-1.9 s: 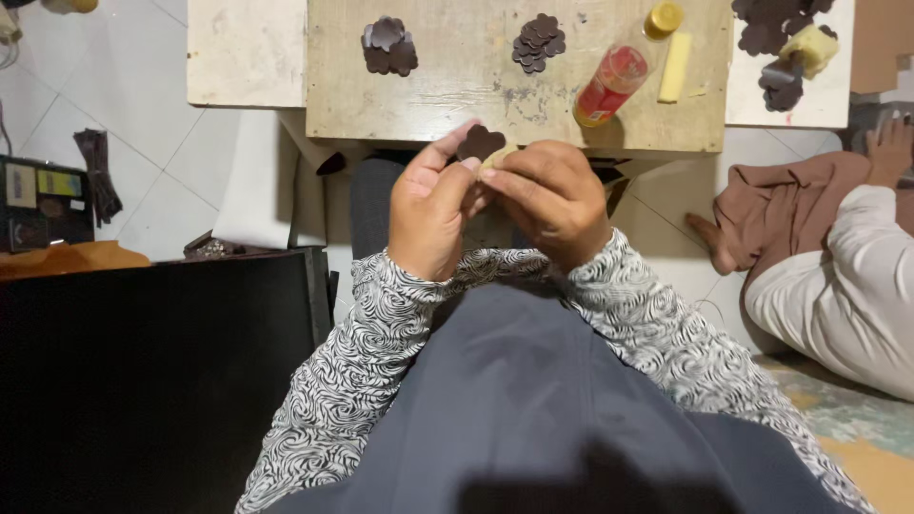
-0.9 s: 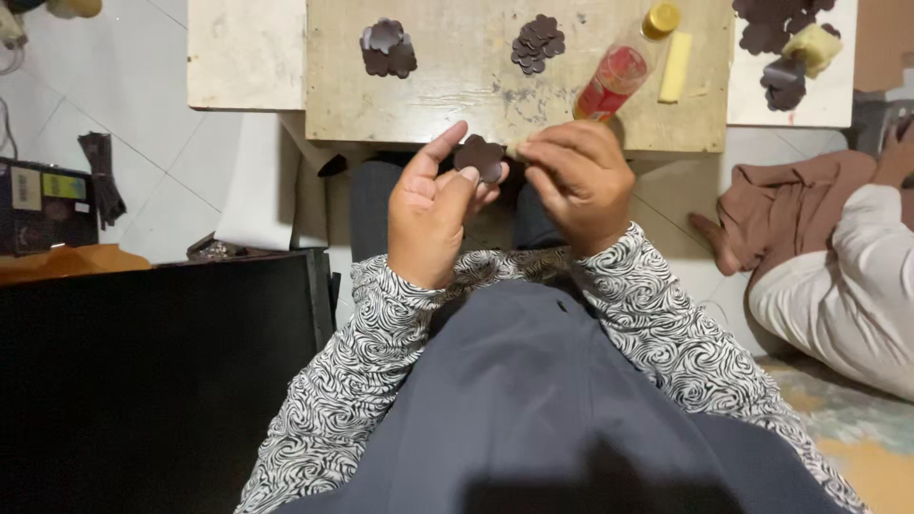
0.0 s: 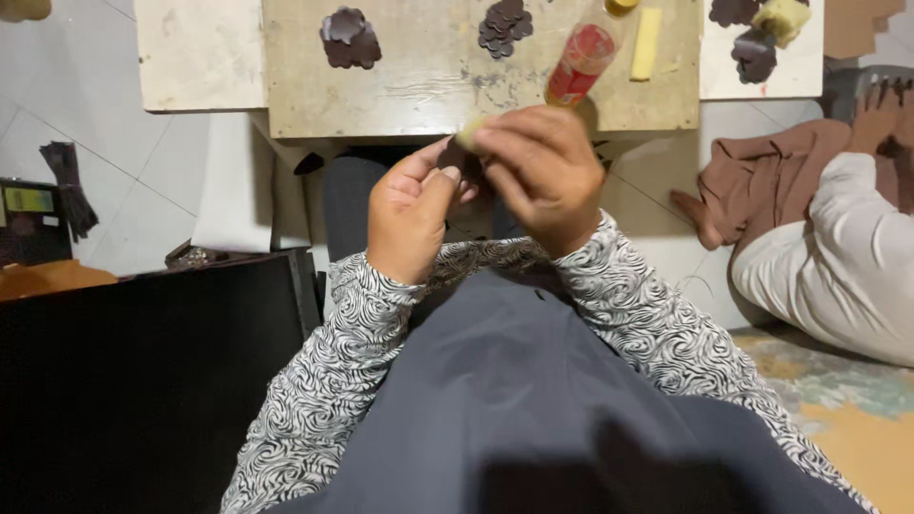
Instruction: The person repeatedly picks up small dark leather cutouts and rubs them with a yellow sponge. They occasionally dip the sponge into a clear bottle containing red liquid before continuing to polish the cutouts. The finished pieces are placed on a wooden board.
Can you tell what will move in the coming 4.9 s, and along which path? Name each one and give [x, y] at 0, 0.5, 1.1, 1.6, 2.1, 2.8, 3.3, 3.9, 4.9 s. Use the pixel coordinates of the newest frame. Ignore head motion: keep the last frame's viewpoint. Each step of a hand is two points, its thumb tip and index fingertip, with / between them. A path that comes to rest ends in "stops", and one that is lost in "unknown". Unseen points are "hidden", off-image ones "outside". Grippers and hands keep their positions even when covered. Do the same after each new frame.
dark brown flower-shaped leather cutout: [457, 156] [459, 164] [462, 174] [470, 169] [449, 158] [452, 160] [451, 178] [452, 158] hidden
small yellow sponge: [476, 133] [454, 158] [477, 156] [485, 135] [482, 147] [471, 159] [468, 181] [489, 161] [446, 160]
left hand: [448, 170]/[462, 142] [454, 173]/[470, 144] [460, 185]/[471, 153] [457, 179]/[471, 149] [440, 170]/[451, 138] [440, 171]/[446, 152] [463, 186]/[440, 135] [453, 172]/[465, 149] [455, 188]/[472, 157]
right hand: [489, 155]/[485, 130] [469, 187]/[465, 166] [485, 171]/[482, 151] [497, 147]/[488, 123] [494, 169]/[485, 147] [490, 168]/[481, 145] [482, 184]/[475, 168] [507, 169]/[506, 146] [468, 173]/[450, 157]

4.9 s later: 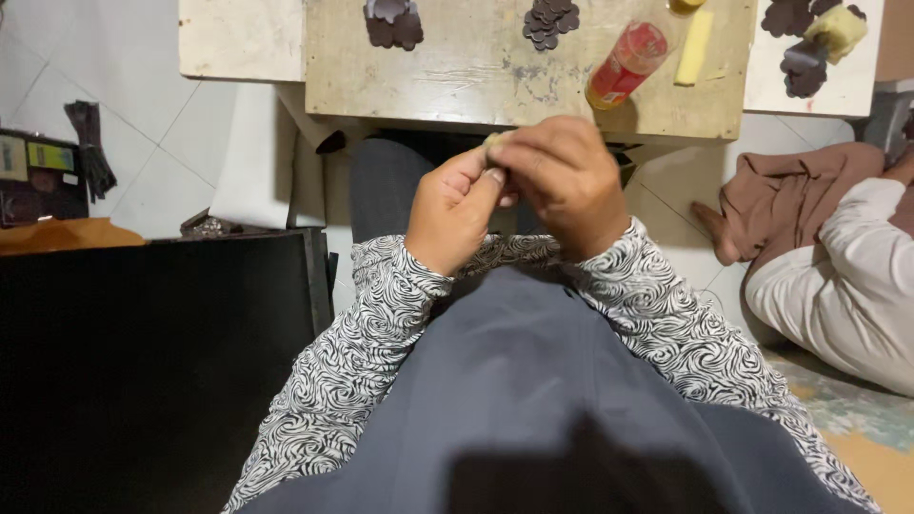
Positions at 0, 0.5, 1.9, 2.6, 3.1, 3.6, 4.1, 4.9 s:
small yellow sponge: [496, 143] [481, 153] [494, 170] [522, 136] [494, 144] [488, 175] [506, 179] [513, 158]
left hand: [499, 172]/[519, 141] [491, 173]/[511, 145] [496, 179]/[515, 156] [484, 183]/[504, 154] [491, 187]/[511, 182] [473, 185]/[492, 158] [494, 197]/[509, 183] [489, 185]/[508, 158]
right hand: [515, 158]/[501, 141] [494, 173]/[488, 155] [504, 198]/[497, 173] [534, 155]/[525, 130] [502, 179]/[493, 157] [496, 193]/[493, 157] [522, 179]/[514, 150] [535, 179]/[527, 149]

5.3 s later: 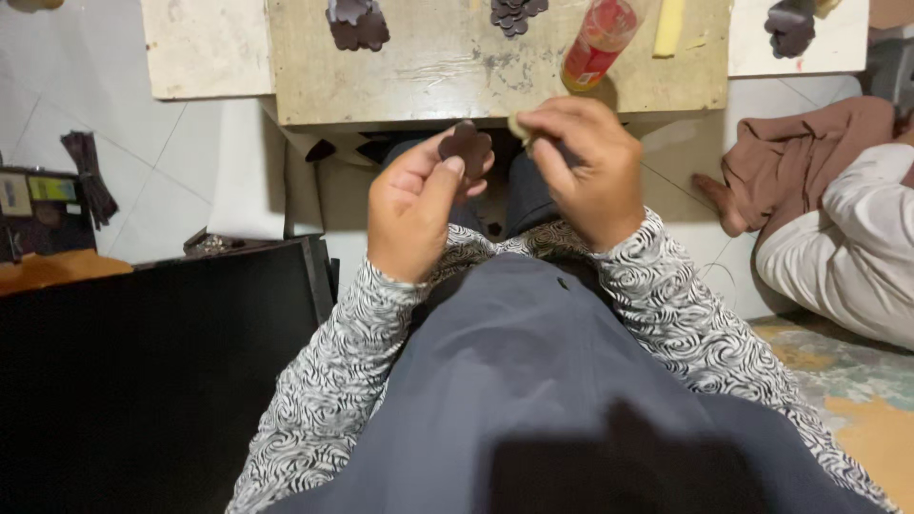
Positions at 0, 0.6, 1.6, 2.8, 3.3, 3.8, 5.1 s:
small yellow sponge: [521, 127] [476, 158] [485, 163] [496, 153] [476, 153] [469, 155] [516, 135]
left hand: [450, 166]/[467, 136] [460, 160]/[479, 139] [461, 164]/[464, 149] [465, 170]/[472, 141] [466, 172]/[475, 146] [467, 172]/[483, 145] [456, 162]/[470, 133]
right hand: [530, 137]/[522, 110] [503, 176]/[496, 153] [500, 171]/[495, 147] [504, 168]/[497, 138] [500, 165]/[481, 139] [486, 177]/[474, 147] [517, 145]/[523, 114]

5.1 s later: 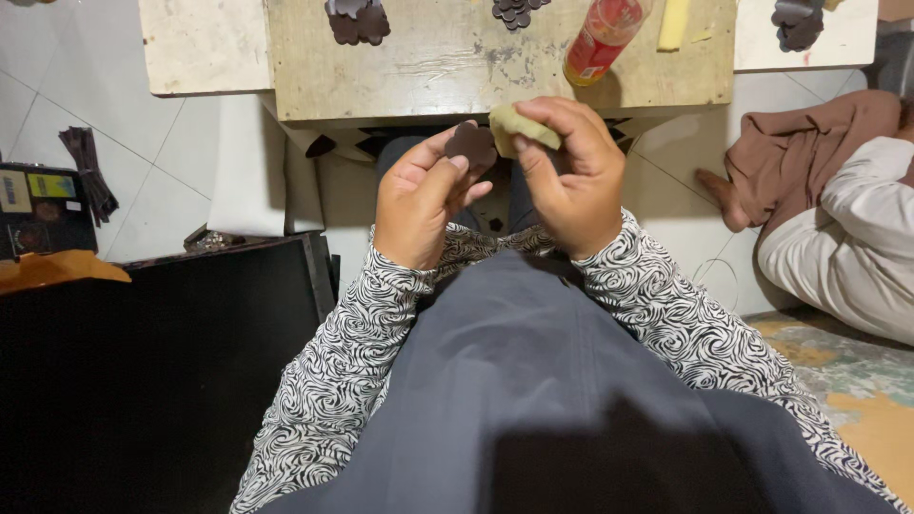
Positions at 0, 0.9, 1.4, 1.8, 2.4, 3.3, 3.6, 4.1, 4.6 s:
small yellow sponge: [520, 131] [483, 152] [480, 154] [480, 155] [477, 157] stops
right hand: [520, 142]/[526, 110] [493, 168]/[481, 134] [492, 173]/[478, 137] [492, 174]/[478, 138] [489, 175]/[476, 141] [490, 179]/[475, 147] stops

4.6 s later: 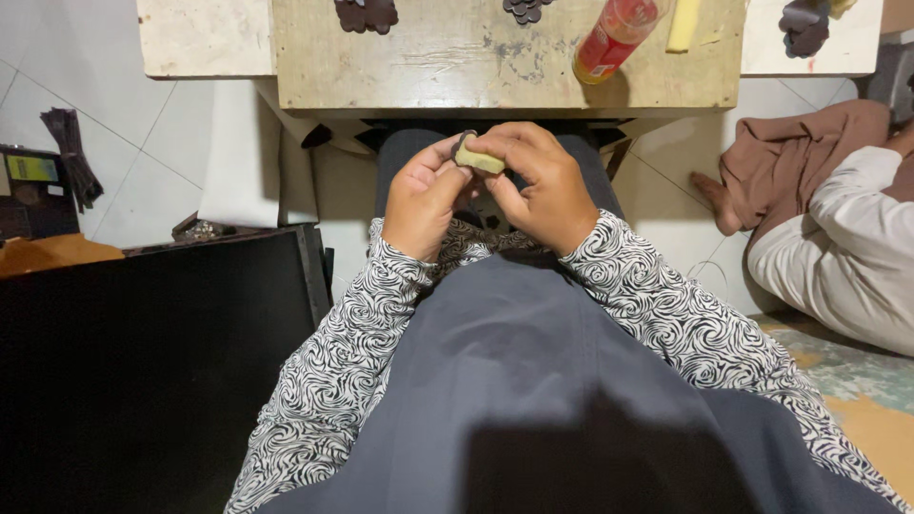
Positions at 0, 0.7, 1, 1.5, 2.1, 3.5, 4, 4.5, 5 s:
dark brown flower-shaped leather cutout: [463, 148] [472, 153] [477, 156] [502, 140] [517, 149] [467, 158] [458, 144] [475, 172] [453, 176]
small yellow sponge: [478, 157] [473, 168] [507, 147] [527, 164] [581, 137] [491, 162] [500, 137] hidden hidden
left hand: [467, 165]/[477, 138] [466, 175]/[481, 145] [471, 171]/[482, 136] [497, 156]/[515, 128] [508, 163]/[523, 134] [473, 174]/[470, 134] [458, 163]/[475, 128] [465, 190]/[486, 174] [463, 185]/[489, 164]
right hand: [494, 175]/[476, 142] [479, 175]/[471, 156] [510, 161]/[507, 135] [527, 171]/[531, 146] [570, 147]/[575, 119] [503, 172]/[491, 149] [503, 148]/[493, 119] [488, 159]/[463, 139] [486, 172]/[462, 157]

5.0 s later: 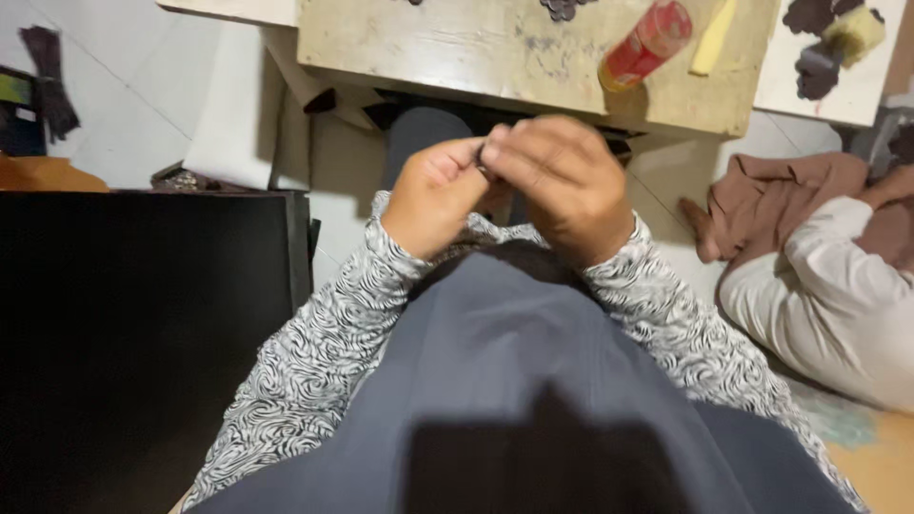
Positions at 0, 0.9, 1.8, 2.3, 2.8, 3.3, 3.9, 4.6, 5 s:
dark brown flower-shaped leather cutout: [483, 157] [490, 148] [500, 161] [507, 147] outside outside stops
small yellow sponge: hidden [538, 133] [523, 128] [538, 147] [573, 167] [608, 146] outside outside outside
left hand: [493, 167]/[521, 151] [486, 159]/[508, 143] [479, 167]/[509, 146] [491, 151]/[508, 144] outside outside outside outside outside
right hand: [524, 157]/[506, 137] [532, 147]/[532, 114] [529, 152]/[518, 125] [550, 164]/[547, 131] [577, 174]/[577, 158] [612, 156]/[623, 126] [720, 3]/outside outside outside

